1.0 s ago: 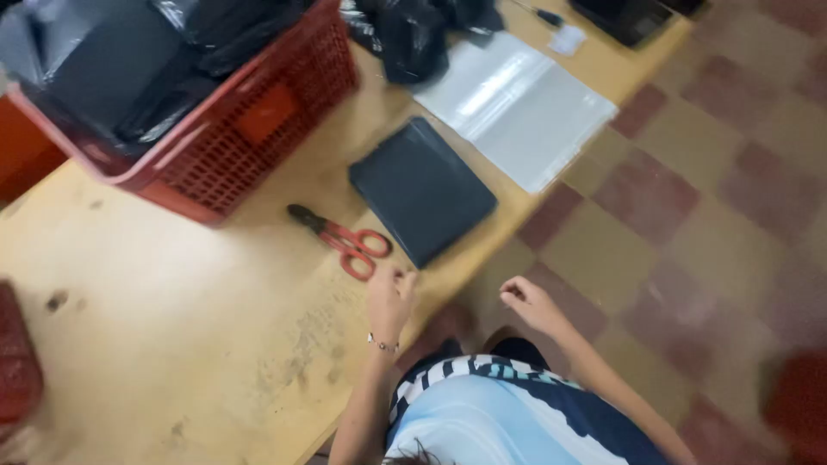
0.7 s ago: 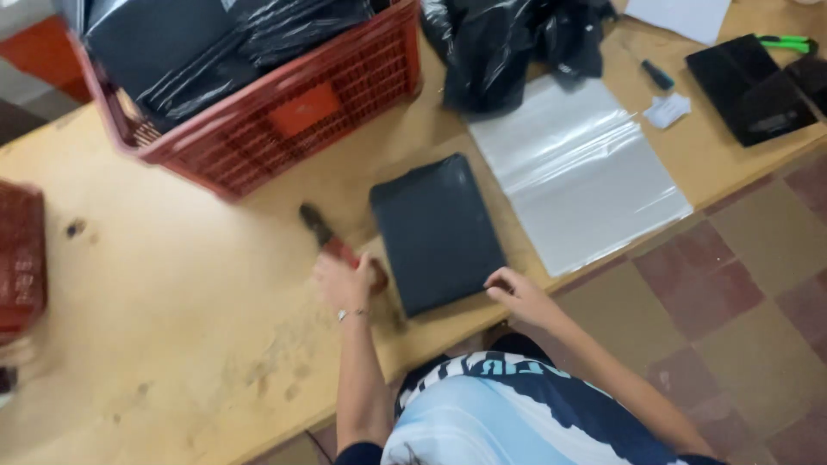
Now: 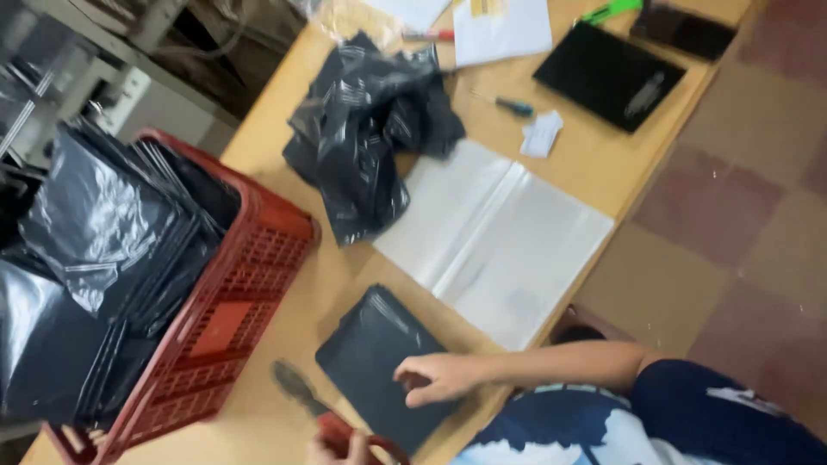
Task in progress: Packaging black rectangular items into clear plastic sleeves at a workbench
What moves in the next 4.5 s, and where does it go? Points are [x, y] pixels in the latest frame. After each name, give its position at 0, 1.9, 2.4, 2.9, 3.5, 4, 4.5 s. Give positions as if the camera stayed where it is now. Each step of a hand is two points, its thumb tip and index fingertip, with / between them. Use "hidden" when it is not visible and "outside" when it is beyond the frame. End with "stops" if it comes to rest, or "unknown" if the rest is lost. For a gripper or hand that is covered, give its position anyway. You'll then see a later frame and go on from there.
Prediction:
stack of folded black bags: [385, 364] [385, 364] [396, 382] [350, 430] outside outside outside
left hand: [363, 428]/[348, 436] [497, 366]/[498, 375] [406, 419]/[391, 439] outside outside outside outside

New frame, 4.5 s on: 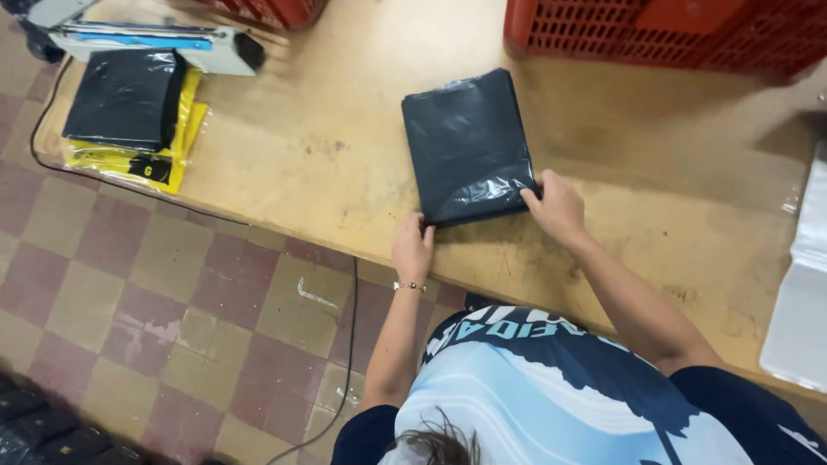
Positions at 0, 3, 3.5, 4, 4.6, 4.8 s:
stack of folded black bags: hidden [642, 189] [638, 184] [641, 205] [640, 189] [675, 195]
thin bundle of black bags with a folded corner: hidden [641, 184] [638, 181] [641, 203] [637, 205] [620, 145]
left hand: [431, 230]/[422, 219] [486, 289]/[489, 289] [561, 276]/[551, 257] [575, 239]/[560, 237] [555, 246]/[550, 244] [500, 202]/[499, 189]
right hand: [522, 193]/[539, 190] [628, 263]/[618, 234] [666, 236]/[704, 213] unknown

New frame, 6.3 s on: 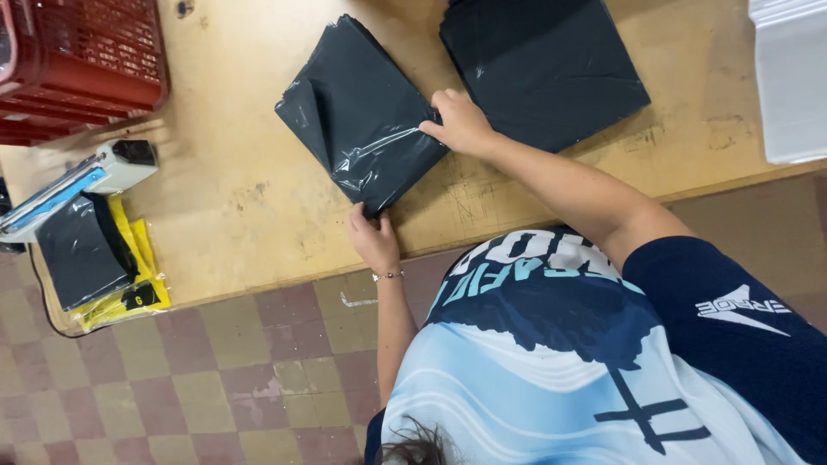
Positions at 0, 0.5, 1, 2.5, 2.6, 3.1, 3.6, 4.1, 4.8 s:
left hand: [385, 212]/[362, 202] [451, 194]/[440, 183] [509, 147]/[500, 161] [324, 152]/[312, 149] [330, 163]/[322, 156] [396, 212]/[346, 199] [377, 217]/[343, 198] [375, 216]/[351, 212] [381, 215]/[357, 206]
right hand: [422, 128]/[436, 111] [572, 77]/[604, 70] [614, 103]/[629, 118] [388, 87]/[390, 71] [384, 86]/[388, 69] [381, 89]/[387, 63] [412, 110]/[422, 102] [419, 146]/[428, 111] [430, 124]/[431, 99]

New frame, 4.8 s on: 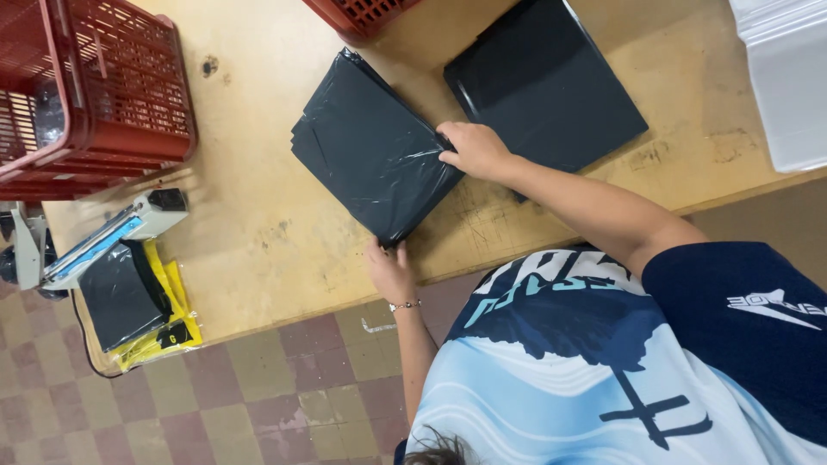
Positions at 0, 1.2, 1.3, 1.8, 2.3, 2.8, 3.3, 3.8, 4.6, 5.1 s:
stack of folded black bags: [375, 149] [402, 189] stops
clear plastic sleeve: hidden outside outside outside outside outside outside outside [619, 121] [365, 169]
left hand: [399, 244]/[376, 237] [593, 153]/[593, 133] [732, 95]/[740, 75] outside outside outside outside outside [525, 73]/[517, 104] [448, 262]/[418, 227]
right hand: [441, 156]/[440, 132] outside outside outside outside outside outside outside [680, 75]/[671, 87] [411, 132]/[406, 130]

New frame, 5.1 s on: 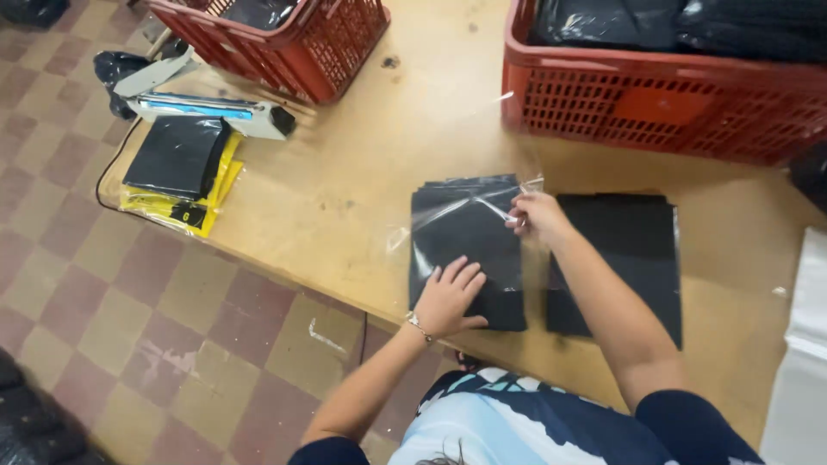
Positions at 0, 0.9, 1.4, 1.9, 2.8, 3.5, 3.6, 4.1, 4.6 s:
clear plastic sleeve: [465, 200] [458, 192] [476, 196] [446, 197] [426, 101] [462, 140] [461, 145] [473, 153] [474, 151]
left hand: [484, 314]/[484, 272] [457, 259]/[450, 260] [438, 255]/[436, 252] [414, 248]/[414, 248] [348, 119]/[347, 126] [418, 196]/[417, 200] [422, 205]/[421, 210] [419, 206]/[425, 213] [430, 207]/[420, 211]
right hand: [516, 201]/[513, 197] [457, 264]/[467, 255] [450, 261]/[473, 262] [496, 229]/[496, 229] [488, 89]/[491, 93] [506, 190]/[505, 177] [503, 197]/[504, 193] [533, 200]/[528, 209] [515, 199]/[533, 202]

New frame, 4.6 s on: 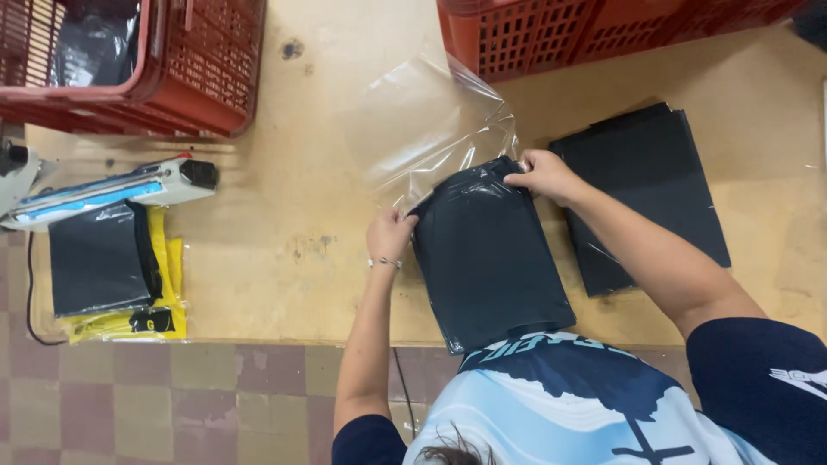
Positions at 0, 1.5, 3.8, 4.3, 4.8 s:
stack of folded black bags: [491, 256] [484, 272] hidden hidden [499, 222]
clear plastic sleeve: [437, 136] [470, 247] hidden hidden [476, 226]
left hand: [416, 220]/[406, 227] [433, 340]/[431, 330] unknown
right hand: [506, 179]/[527, 174] [559, 283]/[558, 280] outside outside outside

